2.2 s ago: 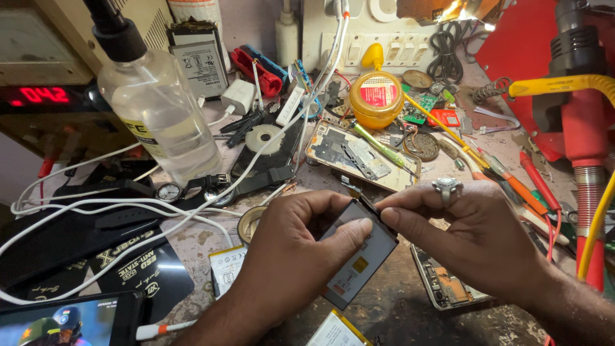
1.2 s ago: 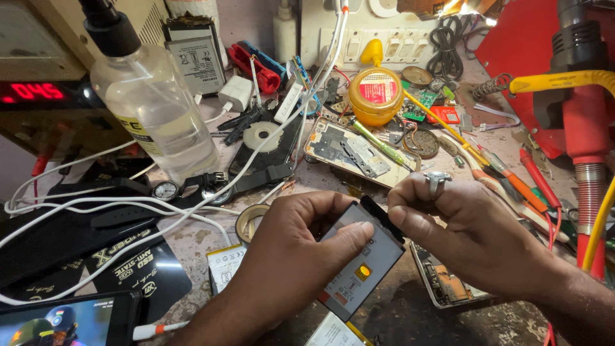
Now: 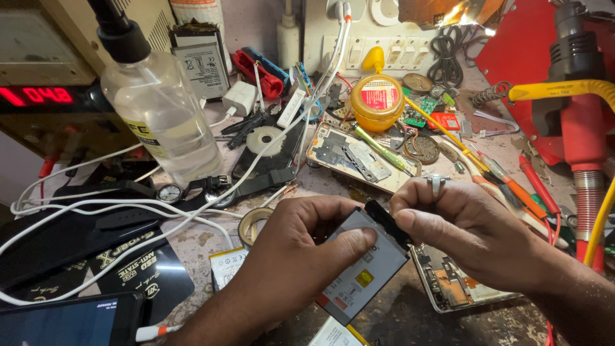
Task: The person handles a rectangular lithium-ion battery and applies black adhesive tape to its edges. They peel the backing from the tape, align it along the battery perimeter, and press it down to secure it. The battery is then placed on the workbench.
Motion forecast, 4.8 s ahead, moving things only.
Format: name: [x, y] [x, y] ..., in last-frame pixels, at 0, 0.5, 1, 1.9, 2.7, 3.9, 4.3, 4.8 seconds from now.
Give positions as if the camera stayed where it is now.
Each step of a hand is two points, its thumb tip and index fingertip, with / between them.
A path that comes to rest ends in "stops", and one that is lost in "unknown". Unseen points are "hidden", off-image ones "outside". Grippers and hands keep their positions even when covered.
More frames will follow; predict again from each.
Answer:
grey lithium-ion phone battery: [362, 264] [356, 253] [355, 253] [354, 259] [365, 256] [365, 245] [360, 247] [363, 254]
black adhesive tape strip: [386, 223] [375, 213] [373, 211] [372, 216] [379, 213] [393, 214] [386, 209] [385, 213]
left hand: [371, 238]/[381, 231] [364, 232]/[374, 221] [364, 233]/[375, 220] [366, 227]/[372, 230] [378, 246]/[385, 229] [383, 252]/[375, 235] [376, 237]/[369, 217] [378, 241]/[383, 225]
right hand: [405, 218]/[400, 226] [394, 227]/[385, 195] [391, 230]/[383, 198] [392, 240]/[379, 187] [397, 228]/[386, 186] [405, 231]/[394, 219] [410, 216]/[396, 217] [403, 214]/[392, 215]

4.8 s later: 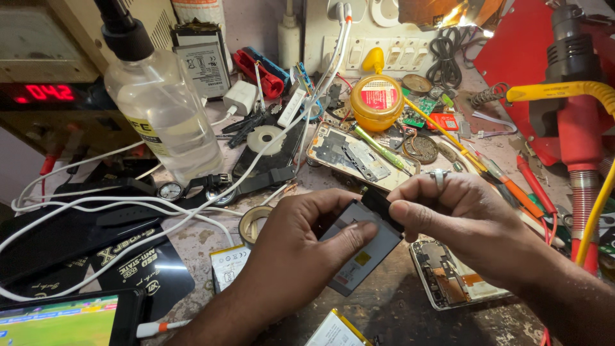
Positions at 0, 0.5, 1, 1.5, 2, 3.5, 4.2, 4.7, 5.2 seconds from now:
grey lithium-ion phone battery: [358, 245] [353, 246] [358, 242] [359, 261] [365, 253] [371, 267] [365, 252] [364, 250] [371, 262]
black adhesive tape strip: [381, 207] [369, 204] [375, 213] [380, 225] [378, 210] [390, 221] [380, 209] [380, 207] [391, 217]
left hand: [373, 232]/[378, 217] [362, 236]/[361, 230] [372, 241]/[371, 237] [367, 245]/[376, 233] [376, 241]/[379, 230] [375, 248]/[386, 234] [371, 238]/[375, 224] [370, 238]/[376, 224] [378, 248]/[387, 233]
right hand: [397, 207]/[387, 208] [384, 220]/[402, 196] [387, 221]/[415, 192] [397, 230]/[398, 206] [395, 228]/[418, 196] [421, 246]/[421, 215] [399, 229]/[414, 182] [399, 228]/[416, 179] [413, 243]/[420, 200]

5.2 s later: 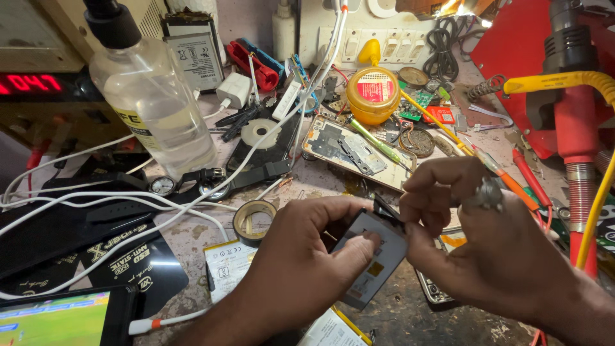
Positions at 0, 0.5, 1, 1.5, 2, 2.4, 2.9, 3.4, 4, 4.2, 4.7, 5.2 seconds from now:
grey lithium-ion phone battery: [368, 258] [370, 273] [378, 278] [383, 279] [378, 267] [379, 271] [381, 278] [380, 267] [359, 250] [358, 251] [378, 281] [382, 284]
black adhesive tape strip: [388, 211] [399, 238] [409, 246] [414, 247] [395, 222] [400, 236] [397, 232] [395, 230] [383, 223] [381, 224] [399, 246] [407, 253]
left hand: [375, 243]/[385, 228] [376, 260]/[389, 248] [388, 271]/[401, 256] [391, 272]/[403, 255] [383, 254]/[393, 237] [388, 261]/[398, 251] [398, 253]/[399, 253] [389, 250]/[379, 250] [381, 239]/[378, 233] [379, 243]/[377, 232] [390, 252]/[387, 264] [393, 256]/[393, 266]
right hand: [411, 238]/[418, 194] [438, 263]/[416, 194] [451, 270]/[423, 195] [458, 270]/[426, 202] [408, 232]/[427, 203] [418, 238]/[431, 187] [418, 247]/[429, 194] [405, 244]/[425, 201] [390, 241]/[417, 211] [393, 238]/[417, 201] [412, 244]/[411, 198] [418, 248]/[416, 183]

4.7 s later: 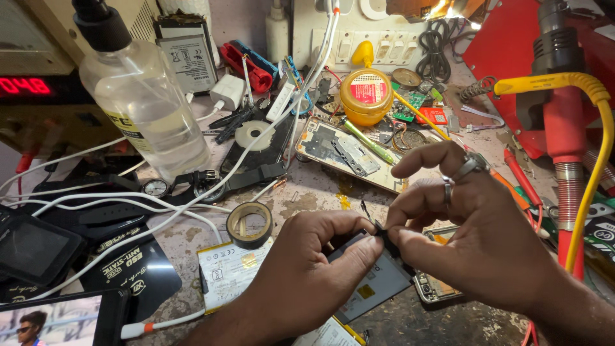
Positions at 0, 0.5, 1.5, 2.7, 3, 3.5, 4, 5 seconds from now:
grey lithium-ion phone battery: [367, 277] [371, 279] [375, 278] [371, 249] [374, 250] [358, 243] [349, 236] [361, 248]
black adhesive tape strip: [387, 241] [395, 249] [401, 243] [390, 208] [379, 197] [362, 201] [356, 197] [371, 200]
left hand: [378, 247]/[376, 260] [381, 251]/[381, 261] [379, 251]/[388, 247] [380, 235]/[370, 220] [382, 229]/[373, 213] [365, 213]/[359, 218] [353, 207]/[355, 207] [366, 225]/[356, 196]
right hand: [400, 240]/[400, 194] [406, 244]/[404, 179] [409, 228]/[408, 184] [400, 206]/[393, 168] [391, 206]/[399, 163] [382, 218]/[389, 163] [376, 215]/[382, 154] [390, 203]/[380, 170]

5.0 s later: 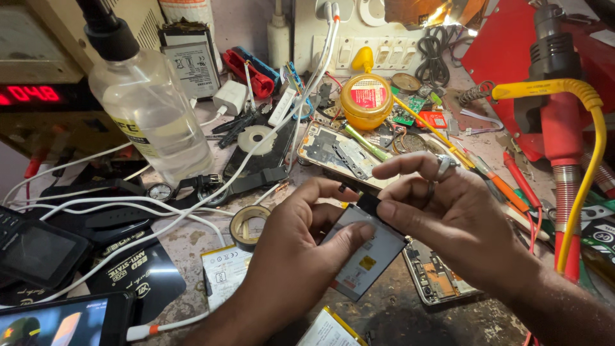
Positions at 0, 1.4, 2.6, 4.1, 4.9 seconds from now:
grey lithium-ion phone battery: [363, 251] [360, 258] [351, 249] [347, 250] [351, 254]
black adhesive tape strip: [372, 206] [370, 209] [356, 215] stops
left hand: [368, 229]/[358, 201] [369, 242]/[344, 188] [359, 228]/[357, 228] [349, 223]/[353, 227] [352, 224]/[358, 230]
right hand: [391, 208]/[381, 177] [382, 219]/[375, 170] [378, 228]/[377, 177] [375, 222]/[371, 212] [376, 226]/[374, 215]

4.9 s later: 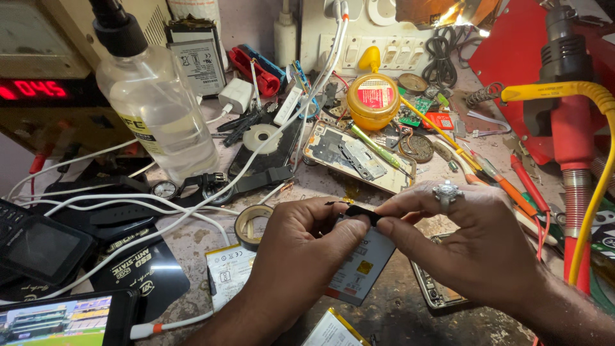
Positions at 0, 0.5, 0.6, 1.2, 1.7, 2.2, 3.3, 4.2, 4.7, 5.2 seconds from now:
grey lithium-ion phone battery: [360, 258] [367, 256] [368, 256] [367, 255] [367, 258] [356, 248] [358, 232] [359, 233] stops
black adhesive tape strip: [364, 214] [380, 225] [383, 227] [384, 229] [392, 244] [374, 217] [360, 209] [360, 207] [361, 210] [364, 212]
left hand: [362, 226]/[368, 232] [373, 240]/[373, 226] [379, 240]/[377, 228] [378, 243]/[371, 233] [380, 247]/[378, 235] [366, 232]/[363, 224] [361, 224]/[366, 214] [354, 220]/[359, 195] [353, 221]/[357, 200] [355, 219]/[362, 203]
right hand: [388, 229]/[385, 217] [393, 225]/[393, 227] [395, 228]/[395, 230] [395, 219]/[393, 224] [394, 230]/[387, 246] [393, 218]/[388, 230] [386, 220]/[388, 202] [386, 223]/[384, 203] [383, 226]/[382, 208] [380, 224]/[379, 207]

